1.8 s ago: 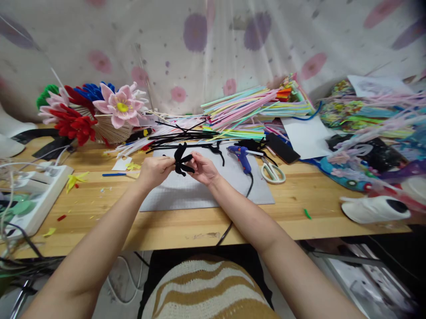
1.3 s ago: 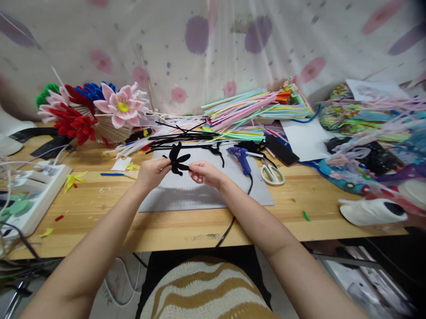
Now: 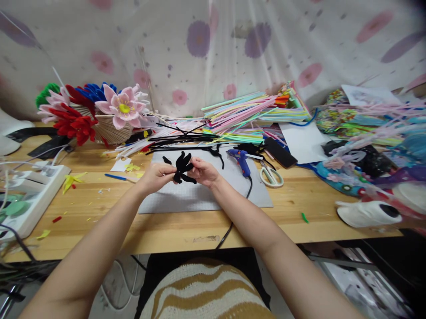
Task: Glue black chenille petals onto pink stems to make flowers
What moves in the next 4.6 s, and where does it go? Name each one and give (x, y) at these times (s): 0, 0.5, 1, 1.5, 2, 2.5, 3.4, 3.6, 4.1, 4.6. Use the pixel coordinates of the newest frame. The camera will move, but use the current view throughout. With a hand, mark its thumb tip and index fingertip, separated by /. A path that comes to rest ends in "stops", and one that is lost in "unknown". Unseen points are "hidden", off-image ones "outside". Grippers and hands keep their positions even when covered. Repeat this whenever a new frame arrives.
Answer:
black chenille flower on pink stem: (180, 168) (175, 152) (176, 160) (179, 169) (176, 165) (175, 164) (180, 166) (180, 166) (175, 160) (168, 159)
left hand: (178, 174)/(178, 183) (169, 158)/(171, 163) (174, 166)/(176, 168) (177, 176)/(179, 177) (173, 172)/(174, 174) (173, 171)/(174, 175) (182, 177)/(181, 179) (184, 176)/(182, 178) (171, 164)/(173, 167) (166, 165)/(170, 170)
right hand: (188, 158)/(195, 167) (188, 155)/(190, 164) (193, 156)/(195, 164) (187, 161)/(192, 168) (186, 169)/(188, 181) (189, 172)/(190, 174) (185, 163)/(187, 163) (184, 162)/(185, 162) (187, 162)/(187, 172) (184, 163)/(189, 168)

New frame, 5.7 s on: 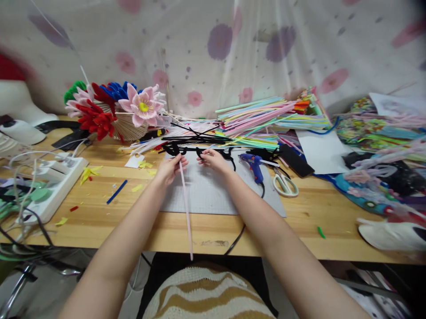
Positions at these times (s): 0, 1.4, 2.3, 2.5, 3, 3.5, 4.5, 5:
black chenille flower on pink stem: (181, 165) (202, 161) stops
black chenille petal: (199, 153) (195, 165) (198, 165) stops
blue hot glue gun: (254, 164) (254, 164) (259, 156) (238, 162) (224, 168) stops
left hand: (182, 155)/(184, 157) (194, 168)/(192, 164) (196, 167)/(192, 166) stops
right hand: (198, 155)/(203, 154) (208, 170)/(206, 165) (247, 161)/(246, 160) (233, 168)/(232, 171) (219, 175)/(222, 178) (218, 175)/(220, 175) stops

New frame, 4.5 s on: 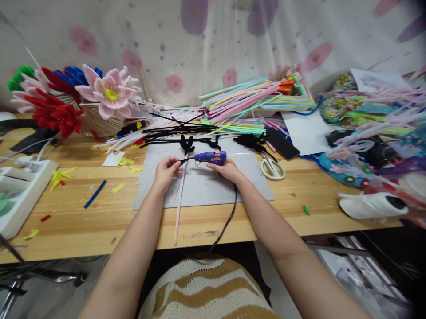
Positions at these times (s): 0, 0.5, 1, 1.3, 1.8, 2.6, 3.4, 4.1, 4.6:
black chenille petal: (185, 160) (184, 160) (183, 161) (183, 160) (185, 160) (184, 160) (184, 160) (180, 157) (168, 152)
blue hot glue gun: (212, 158) (210, 158) (209, 158) (210, 159) (212, 158) (211, 157) (236, 151) (247, 151) (246, 152)
left hand: (182, 162)/(179, 161) (182, 162)/(179, 161) (182, 162)/(179, 161) (181, 162)/(179, 161) (182, 162)/(178, 161) (182, 162)/(179, 161) (181, 161)/(178, 160) (177, 160)/(174, 158) (166, 153)/(162, 153)
right hand: (207, 165)/(210, 166) (205, 166)/(207, 165) (203, 166)/(206, 166) (205, 167)/(207, 167) (207, 165)/(208, 165) (206, 164)/(208, 164) (228, 155)/(230, 157) (244, 164)/(256, 159) unknown

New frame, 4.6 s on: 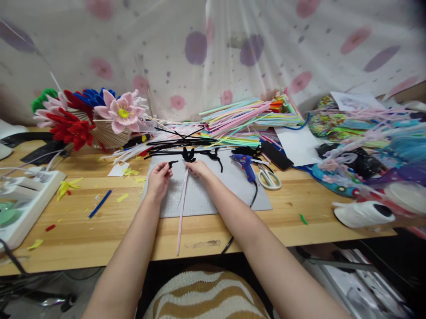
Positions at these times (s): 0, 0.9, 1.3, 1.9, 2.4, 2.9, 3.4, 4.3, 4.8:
black chenille flower on pink stem: (190, 160) (193, 151) (191, 153) (187, 170) stops
black chenille petal: (172, 163) (187, 176) (188, 178) (184, 177) (186, 177) hidden hidden hidden hidden
left hand: (170, 164)/(167, 164) (183, 177)/(182, 176) (185, 179)/(183, 178) (184, 176)/(182, 175) (186, 175)/(184, 174) (187, 175)/(184, 172) (187, 174)/(184, 172) stops

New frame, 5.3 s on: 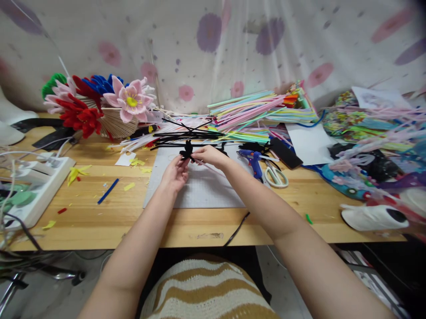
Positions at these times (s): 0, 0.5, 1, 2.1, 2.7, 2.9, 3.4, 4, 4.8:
black chenille flower on pink stem: (188, 153) (188, 161) (190, 162) (192, 162) (180, 135) (183, 125) (185, 153) (186, 162) (186, 168)
left hand: (185, 157)/(186, 158) (190, 160)/(192, 166) (190, 159)/(192, 160) (195, 161)/(198, 163) (184, 143)/(183, 151) (178, 134)/(177, 140) (174, 153)/(182, 152) (175, 163)/(184, 163) (177, 168)/(184, 169)
right hand: (191, 156)/(192, 163) (189, 160)/(193, 164) (190, 164)/(193, 169) (189, 154)/(188, 143) (206, 138)/(204, 143) (203, 142)/(196, 153) (197, 160)/(200, 163) (200, 168)/(202, 169) (198, 163)/(201, 169)

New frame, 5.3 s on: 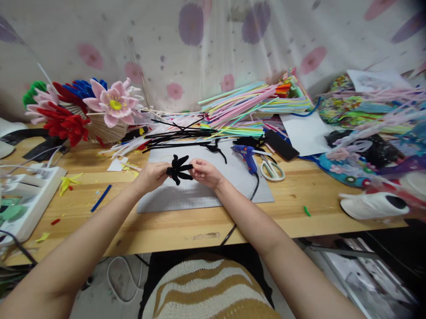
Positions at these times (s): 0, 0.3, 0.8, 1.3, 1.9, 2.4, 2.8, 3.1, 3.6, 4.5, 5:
black chenille flower on pink stem: (178, 169) (178, 172) (181, 171) (182, 175) (185, 170) (177, 163) (175, 163) (174, 165) (175, 163) (176, 168) (174, 161)
left hand: (169, 171)/(173, 176) (171, 174)/(172, 180) (173, 172)/(174, 180) (174, 177)/(174, 183) (182, 178)/(176, 185) (173, 166)/(175, 169) (168, 167)/(173, 166) (169, 168)/(173, 167) (169, 167)/(173, 167) (172, 174)/(174, 178) (170, 166)/(172, 168)
right hand: (192, 165)/(195, 170) (194, 158)/(195, 169) (193, 162)/(197, 165) (193, 155)/(195, 165) (192, 156)/(197, 165) (200, 146)/(201, 158) (190, 162)/(193, 167) (190, 164)/(192, 171) (188, 160)/(194, 165) (189, 170)/(191, 171) (188, 161)/(190, 167)

